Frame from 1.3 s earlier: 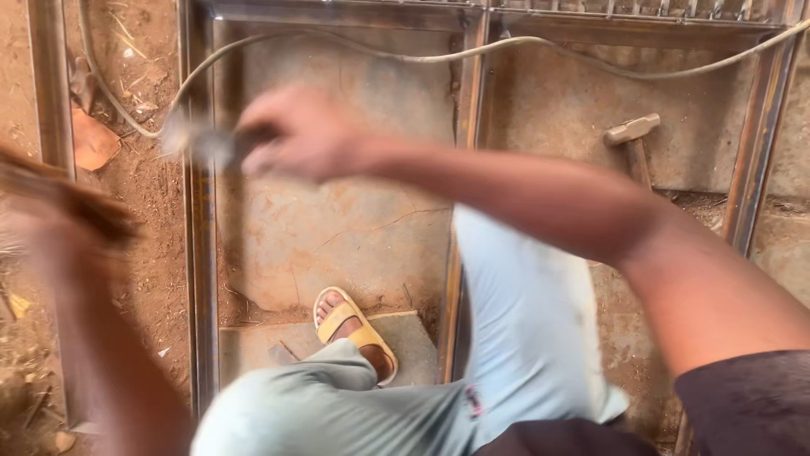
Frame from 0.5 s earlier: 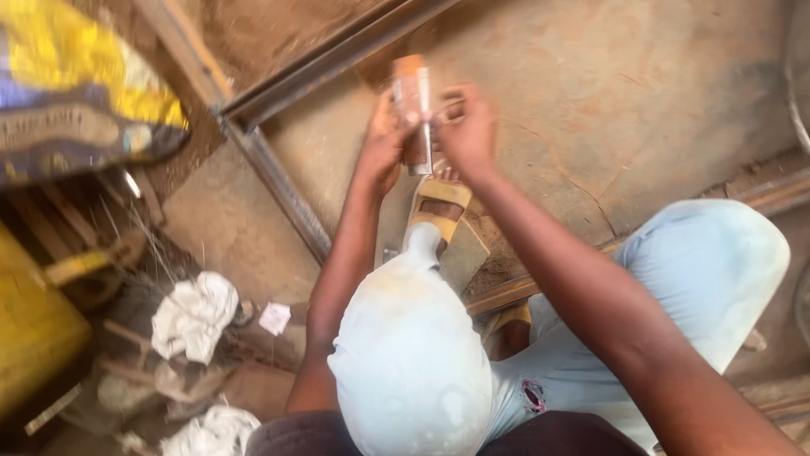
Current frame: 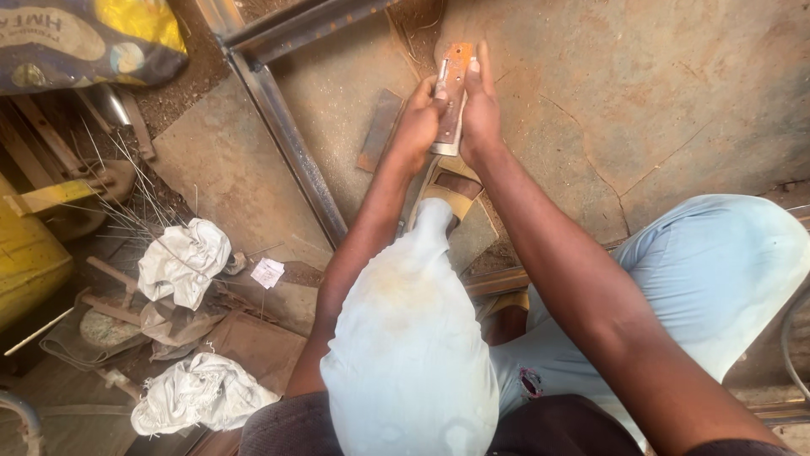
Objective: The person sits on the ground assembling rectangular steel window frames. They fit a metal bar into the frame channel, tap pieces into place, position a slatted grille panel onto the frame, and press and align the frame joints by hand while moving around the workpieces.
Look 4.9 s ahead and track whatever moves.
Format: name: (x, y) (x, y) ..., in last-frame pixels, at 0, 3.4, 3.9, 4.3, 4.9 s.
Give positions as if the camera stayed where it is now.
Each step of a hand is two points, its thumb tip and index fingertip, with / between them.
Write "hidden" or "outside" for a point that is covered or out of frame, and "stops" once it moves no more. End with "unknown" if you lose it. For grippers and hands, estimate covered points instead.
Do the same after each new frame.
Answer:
long rusty steel hinge: (452, 99) outside outside stops
rectangular steel window frame: (519, 133) (521, 116) (510, 107) (493, 113) (493, 113)
left hand: (446, 89)/(454, 75) (352, 22)/outside (356, 36)/outside (357, 29)/outside (327, 133)/(267, 106)

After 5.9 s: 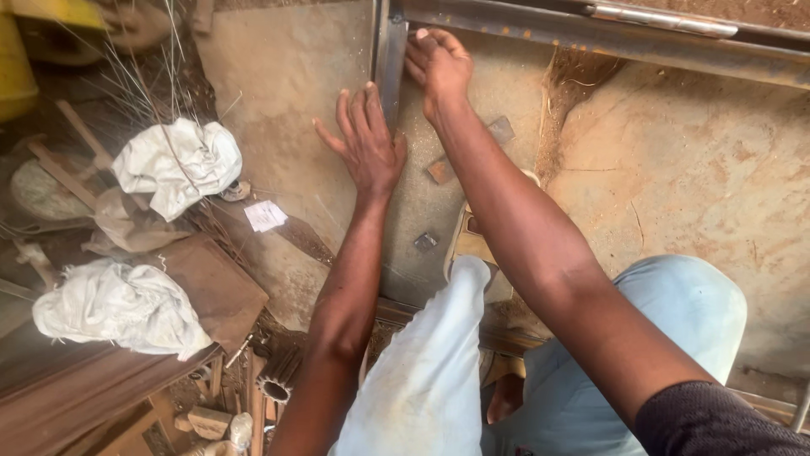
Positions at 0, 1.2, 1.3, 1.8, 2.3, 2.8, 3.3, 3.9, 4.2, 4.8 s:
rectangular steel window frame: (595, 196) (595, 196) (595, 196) (595, 196) (595, 196) (601, 237) (599, 233) (601, 232) (600, 236) (607, 237)
left hand: (395, 138)/(367, 84) (396, 138)/(372, 87) (394, 136)/(371, 85) (396, 126)/(380, 79) (409, 173)/(432, 159) (368, 182)/(416, 150) (374, 181)/(406, 155) (369, 176)/(398, 158) (373, 180)/(405, 161) (366, 182)/(406, 159)
right hand: (416, 12)/(418, 10) (422, 32)/(424, 8) (425, 32)/(431, 11) (437, 17)/(430, 17) (453, 20)/(435, 21) (430, 11)/(420, 6) (424, 25)/(413, 5) (417, 23)/(416, 6) (409, 22)/(417, 15) (415, 39)/(414, 15)

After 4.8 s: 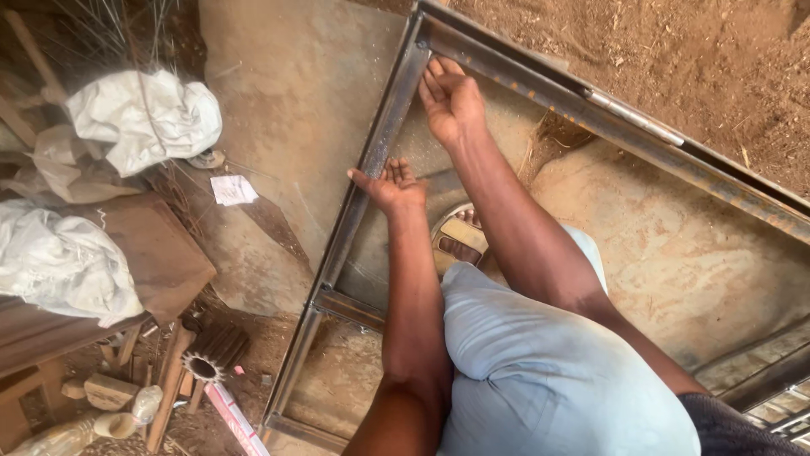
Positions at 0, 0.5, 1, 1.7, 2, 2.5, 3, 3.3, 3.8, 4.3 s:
rectangular steel window frame: (551, 272) (553, 272) (546, 269) (558, 277) (558, 277) (555, 274) (559, 269) (418, 250) stops
left hand: (344, 173)/(387, 160) (346, 170)/(380, 161) (345, 173)/(388, 162) (339, 163)/(376, 162) (338, 164)/(374, 160) (343, 167)/(379, 165) (351, 165)/(390, 181) (351, 158)/(392, 177) (346, 154)/(376, 192) (432, 269)/(414, 285)
right hand: (431, 58)/(431, 32) (426, 45)/(427, 22) (431, 44)/(429, 34) (436, 47)/(430, 37) (440, 46)/(434, 34) (438, 54)/(438, 37) (479, 78)/(464, 73) (587, 134)/(570, 117) (597, 219)/(585, 191) (477, 414)/(466, 419)

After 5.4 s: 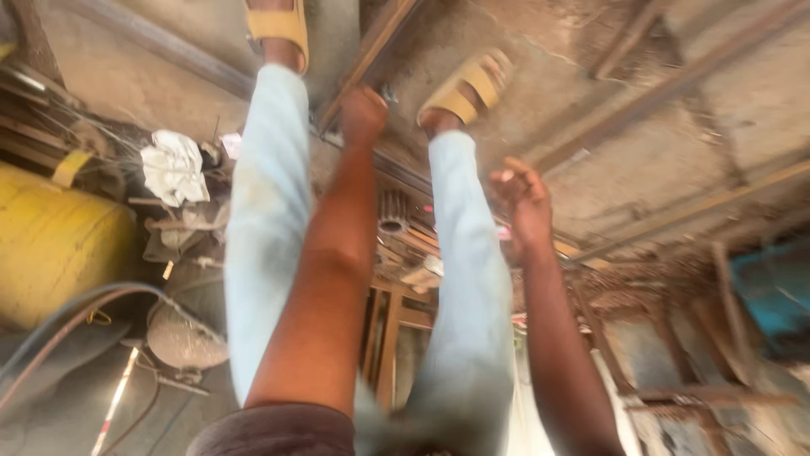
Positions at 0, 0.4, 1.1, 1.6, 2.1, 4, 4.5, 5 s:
small metal spacer piece: hidden (398, 79) (383, 149) (485, 217) (489, 237) hidden hidden hidden
left hand: (383, 88)/(375, 83) (396, 88)/(390, 69) (388, 134)/(389, 133) (482, 220)/(485, 216) (488, 239)/(489, 235) (456, 191)/(461, 190) (458, 183)/(454, 179) (454, 196)/(452, 187)
right hand: (504, 175)/(506, 160) (470, 168)/(471, 153) (448, 170)/(450, 157) (499, 216)/(497, 206) (497, 235)/(502, 239) (497, 187)/(496, 182) (498, 183)/(496, 179) unknown

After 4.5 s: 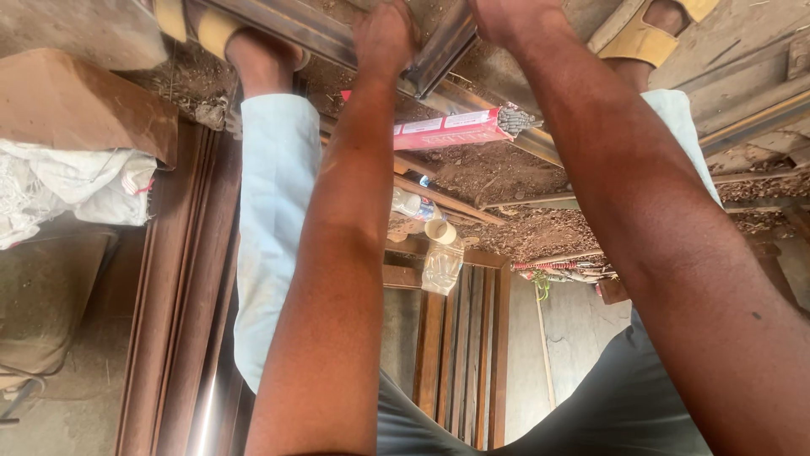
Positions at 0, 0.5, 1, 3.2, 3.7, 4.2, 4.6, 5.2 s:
rectangular steel window frame: (367, 25) (367, 25) (367, 25) (367, 25) (367, 25) (367, 25) outside (389, 3)
left hand: (410, 29)/(403, 22) (402, 57)/(399, 40) (475, 54)/(436, 6) outside unknown

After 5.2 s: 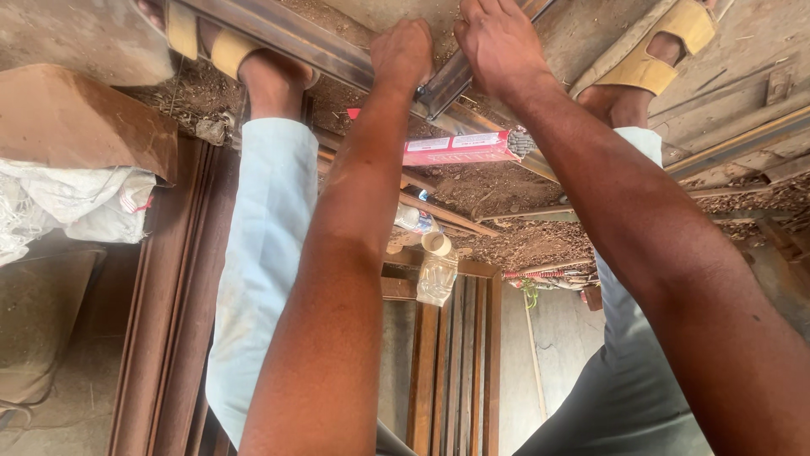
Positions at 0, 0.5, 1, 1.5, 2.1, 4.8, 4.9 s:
rectangular steel window frame: (399, 25) (397, 24) (391, 16) (395, 16) outside outside outside
left hand: (416, 55)/(421, 43) (413, 67)/(416, 53) (414, 73)/(416, 63) (410, 77)/(418, 69) (433, 75)/(426, 79) (520, 17)/outside (523, 16)/outside
right hand: (477, 61)/(468, 38) (474, 55)/(466, 35) (471, 77)/(458, 39) (475, 69)/(463, 40) (468, 78)/(464, 37) unknown

